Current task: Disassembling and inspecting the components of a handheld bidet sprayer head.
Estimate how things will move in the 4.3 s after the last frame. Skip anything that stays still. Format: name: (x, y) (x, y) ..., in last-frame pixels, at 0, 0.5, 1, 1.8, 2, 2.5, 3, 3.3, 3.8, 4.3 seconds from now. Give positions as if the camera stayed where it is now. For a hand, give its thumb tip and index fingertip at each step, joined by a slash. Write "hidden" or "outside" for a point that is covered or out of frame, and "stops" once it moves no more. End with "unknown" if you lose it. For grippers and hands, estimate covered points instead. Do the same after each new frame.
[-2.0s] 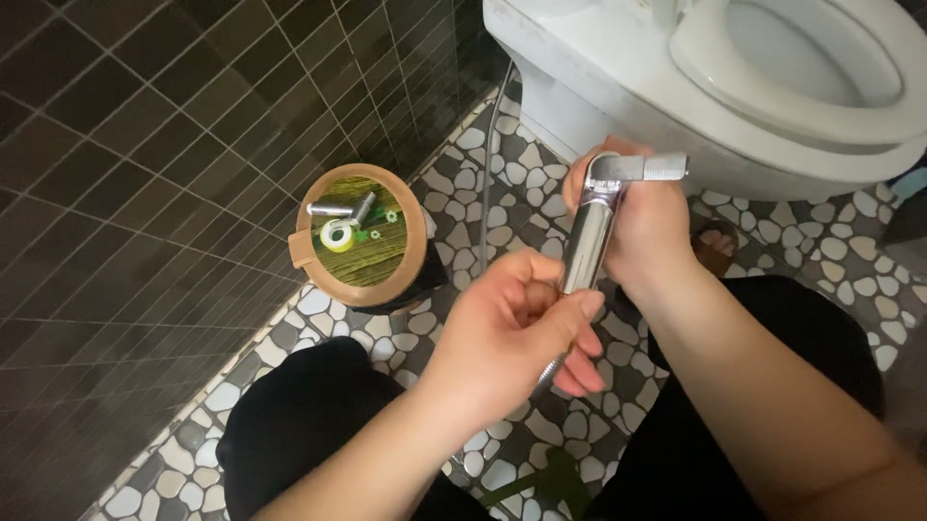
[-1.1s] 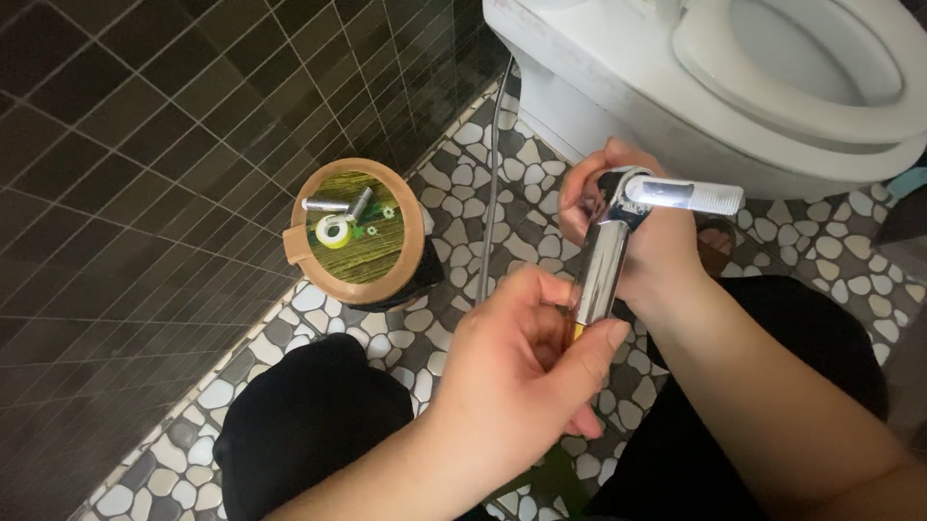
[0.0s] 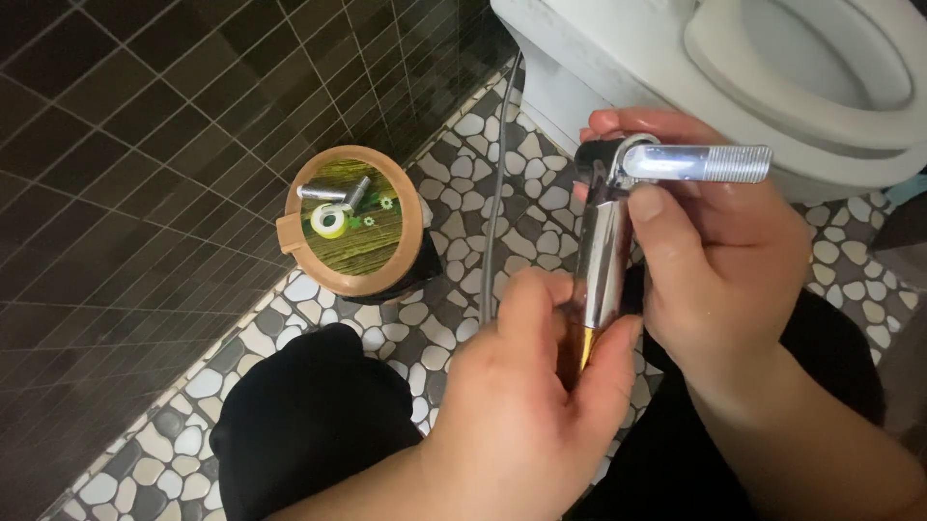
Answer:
chrome bidet sprayer head: (611, 205) (602, 205) (603, 206) (583, 204) (600, 208) (627, 258) (625, 264) (618, 265) (600, 243) (555, 212)
flexible metal hose with brass connector: (491, 239) (505, 234) (494, 242) (512, 177) (511, 176) (529, 182) (504, 203) (495, 215) (500, 216) (493, 184)
left hand: (625, 333)/(577, 304) (622, 328)/(576, 300) (622, 325)/(590, 305) (561, 255)/(566, 202) (571, 263)/(574, 225) (585, 281)/(600, 224) (591, 285)/(610, 241) (592, 273)/(625, 252) (580, 257)/(604, 266) (549, 230)/(557, 226)
right hand: (648, 189)/(642, 117) (634, 192)/(624, 129) (619, 191)/(611, 155) (578, 229)/(594, 157) (581, 237)/(616, 156) (582, 295)/(641, 221) (604, 272)/(635, 228) (621, 268)/(639, 217) (612, 251)/(608, 201) (592, 214)/(617, 142)

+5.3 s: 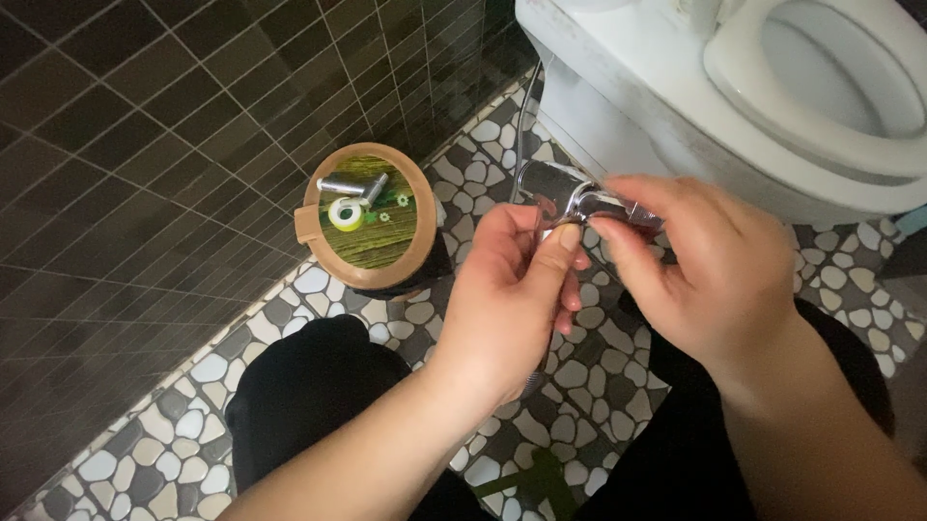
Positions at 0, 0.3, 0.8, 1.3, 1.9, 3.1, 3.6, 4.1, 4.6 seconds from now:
chrome bidet sprayer head: (565, 205) (557, 206) (551, 207) (551, 205) (552, 200) (541, 224) (542, 229) (548, 252) (571, 223)
flexible metal hose with brass connector: (519, 159) (522, 151) (515, 152) (521, 146) (517, 145) (522, 132) (511, 137) (517, 148) (518, 130)
left hand: (570, 234)/(563, 229) (569, 238)/(556, 232) (562, 234)/(538, 223) (562, 232)/(534, 221) (560, 229)/(532, 215) (513, 181)/(539, 174) (510, 186)/(537, 184) (514, 182)/(547, 216) (559, 217)/(529, 122)
right hand: (603, 219)/(618, 186) (595, 227)/(611, 194) (590, 236)/(610, 204) (588, 233)/(609, 201) (583, 220)/(607, 193) (555, 252)/(585, 224) (578, 254)/(598, 242) (587, 241)/(601, 237) (628, 207)/(629, 209)

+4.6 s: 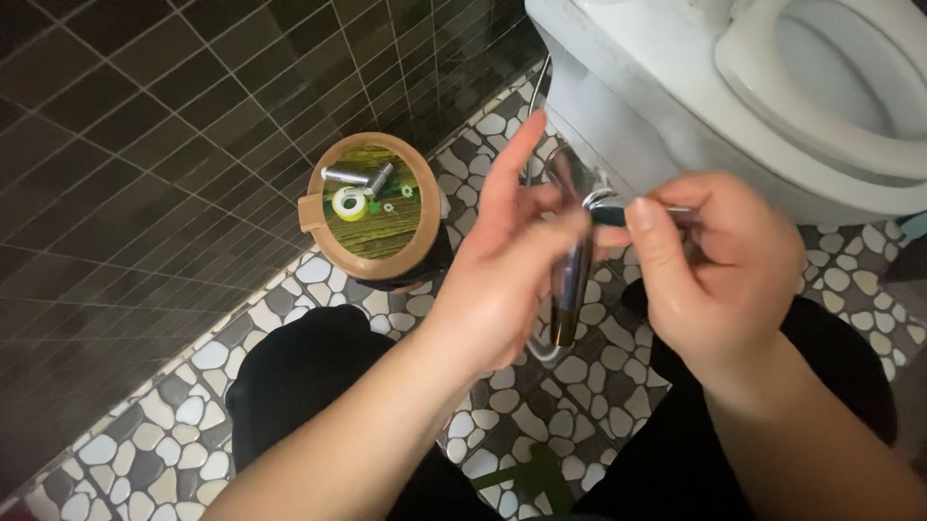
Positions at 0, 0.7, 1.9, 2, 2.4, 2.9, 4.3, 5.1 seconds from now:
chrome bidet sprayer head: (582, 220) (601, 200) (583, 207) (582, 206) (571, 201) (572, 202) (560, 203) (566, 173)
flexible metal hose with brass connector: (530, 123) (532, 151) (501, 176) (496, 178) (496, 176) (499, 175) (495, 172) (483, 332)
left hand: (571, 214)/(541, 115) (599, 224)/(602, 145) (573, 241)/(577, 159) (572, 242)/(574, 159) (567, 235)/(562, 157) (562, 238)/(563, 157) (549, 233)/(558, 167) (564, 189)/(576, 136)
right hand: (641, 205)/(642, 207) (652, 187)/(655, 203) (597, 235)/(600, 189) (593, 230)/(599, 185) (581, 222)/(585, 183) (584, 229)/(586, 180) (565, 221)/(572, 184) (602, 193)/(589, 154)

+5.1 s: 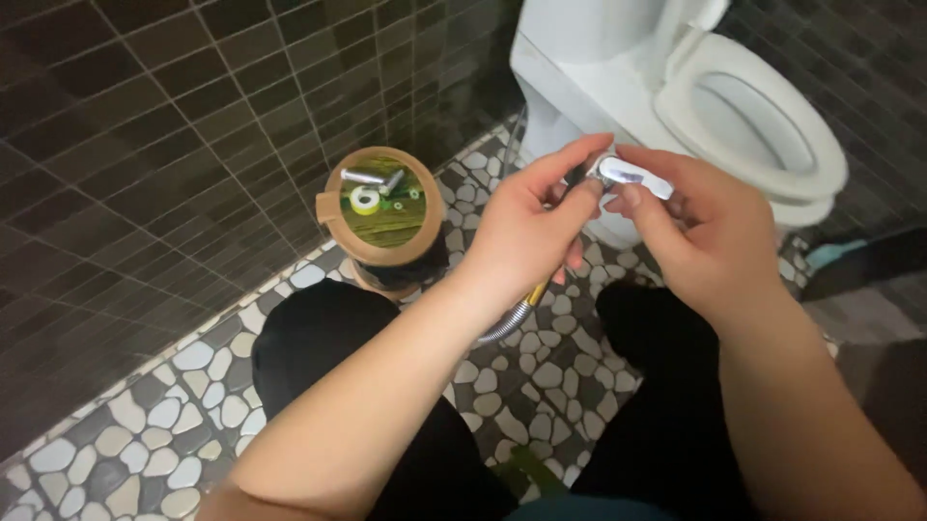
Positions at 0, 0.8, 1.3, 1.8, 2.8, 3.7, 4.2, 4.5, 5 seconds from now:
chrome bidet sprayer head: (598, 174) (595, 205) (595, 192) (599, 174) (512, 155) (545, 179) (515, 162) (534, 200) (481, 170)
flexible metal hose with brass connector: (504, 324) (499, 353) (505, 352) (508, 344) (564, 130) (566, 120) (567, 136) (562, 132) (569, 157)
left hand: (596, 189)/(610, 138) (593, 207)/(604, 173) (596, 195)/(601, 164) (598, 186)/(604, 141) (565, 154)/(557, 129) (602, 196)/(601, 163) (573, 166)/(561, 136) (595, 274)/(599, 246) (523, 136)/(513, 138)
right hand: (633, 195)/(622, 156) (625, 198)/(637, 173) (628, 185)/(639, 160) (646, 176)/(648, 153) (525, 242)/(527, 224) (512, 249)/(515, 224) (516, 226)/(513, 227) (511, 319)/(523, 318) (540, 230)/(554, 213)

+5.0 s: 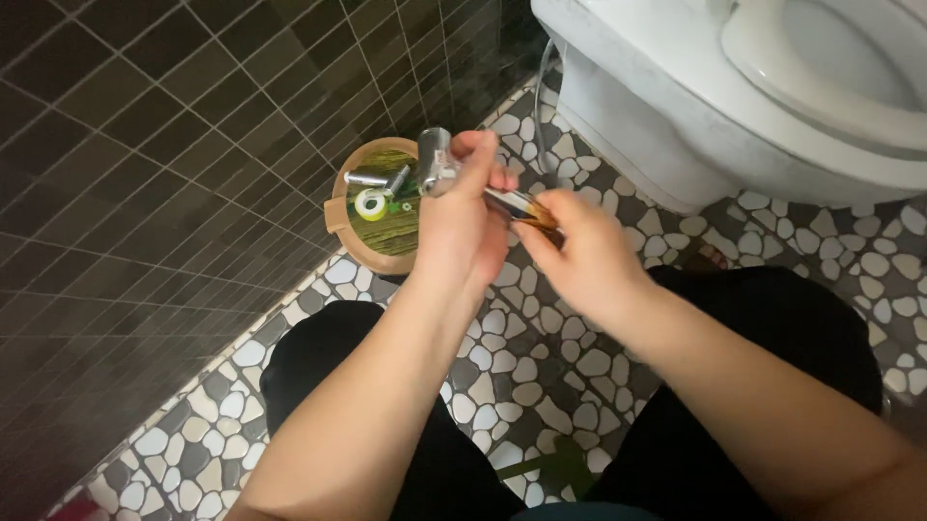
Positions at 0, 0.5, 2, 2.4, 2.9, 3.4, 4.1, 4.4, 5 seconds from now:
chrome bidet sprayer head: (452, 177) (489, 192) (481, 271) (512, 342) (522, 213) (498, 186) stops
flexible metal hose with brass connector: (540, 152) (549, 129) (551, 208) (550, 194) (558, 180) (555, 174) stops
left hand: (487, 139)/(481, 140) (540, 229)/(587, 179) (532, 287)/(522, 269) (561, 324)/(542, 343) (516, 223)/(522, 188) (486, 169)/(488, 165) (490, 172)/(495, 158) stops
right hand: (520, 228)/(534, 209) (564, 311)/(548, 335) (543, 299)/(554, 299) (546, 287)/(537, 265) (540, 256)/(544, 250) (553, 231)/(543, 222) (544, 241)/(556, 219) (544, 239)/(555, 225) (540, 242)/(547, 233)

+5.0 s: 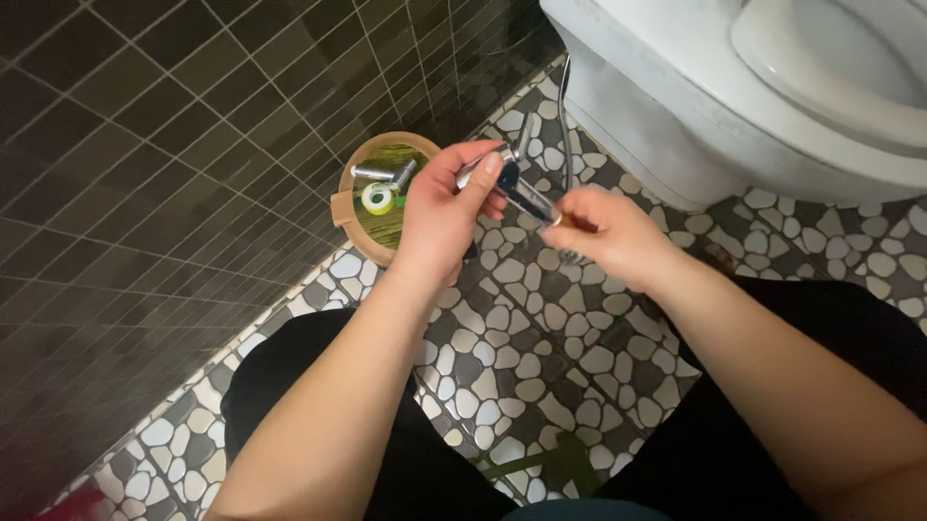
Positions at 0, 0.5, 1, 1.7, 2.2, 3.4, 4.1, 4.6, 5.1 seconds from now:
chrome bidet sprayer head: (510, 175) (518, 176) (514, 174) (518, 178) (504, 165) (452, 139) (413, 149) (408, 164) (430, 140)
flexible metal hose with brass connector: (566, 166) (568, 162) (573, 166) (578, 174) (579, 180) (566, 212) (570, 216) (579, 191) (576, 230)
left hand: (496, 160)/(502, 148) (503, 161)/(511, 147) (504, 155)/(511, 145) (513, 150)/(513, 150) (486, 135)/(490, 138) (435, 134)/(432, 129) (364, 126)/(395, 138) (361, 144)/(393, 144) (392, 116)/(409, 129)
right hand: (549, 238)/(557, 228) (545, 237)/(556, 220) (546, 231)/(536, 225) (536, 234)/(538, 227) (553, 222)/(554, 202) (537, 273)/(544, 269) (516, 298)/(518, 305) (534, 198)/(539, 207) (573, 196)/(578, 201)

